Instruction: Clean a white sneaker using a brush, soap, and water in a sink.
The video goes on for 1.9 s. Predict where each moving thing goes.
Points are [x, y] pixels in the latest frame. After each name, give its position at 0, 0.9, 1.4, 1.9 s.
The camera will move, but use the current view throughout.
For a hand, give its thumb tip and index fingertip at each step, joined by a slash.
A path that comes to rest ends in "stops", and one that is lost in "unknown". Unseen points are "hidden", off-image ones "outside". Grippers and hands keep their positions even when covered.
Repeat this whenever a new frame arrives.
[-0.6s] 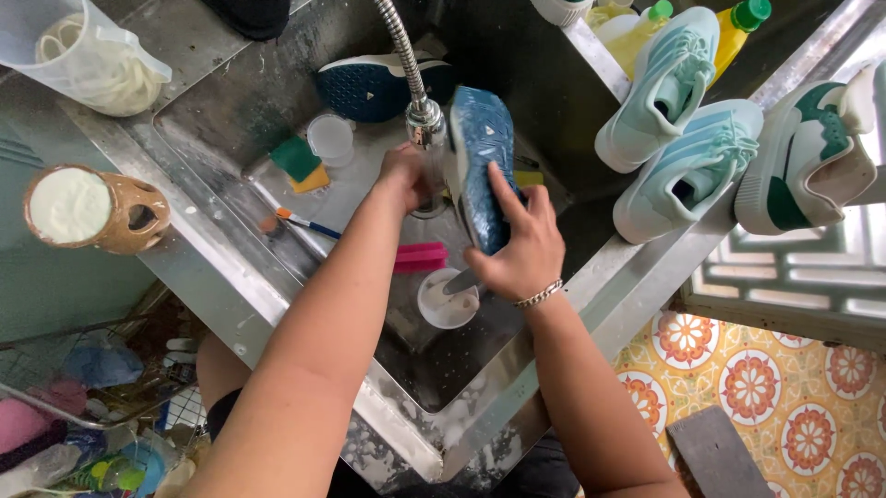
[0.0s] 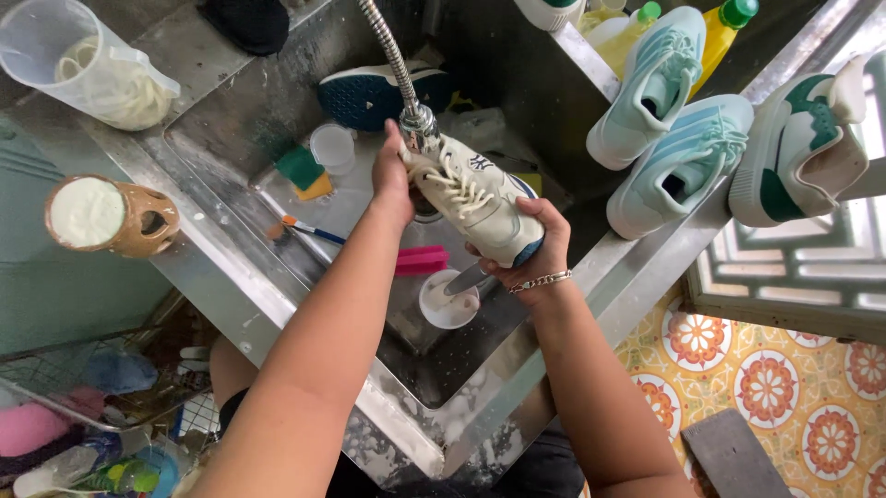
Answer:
white sneaker with blue sole: [473, 201] [469, 212] [649, 305] [525, 294]
left hand: [393, 122]/[424, 131] [363, 213]/[365, 207] [596, 379]/[580, 280] [596, 395]/[607, 304]
right hand: [525, 199]/[480, 197] [536, 365]/[598, 278] [655, 319]/[647, 314] [539, 276]/[521, 278]

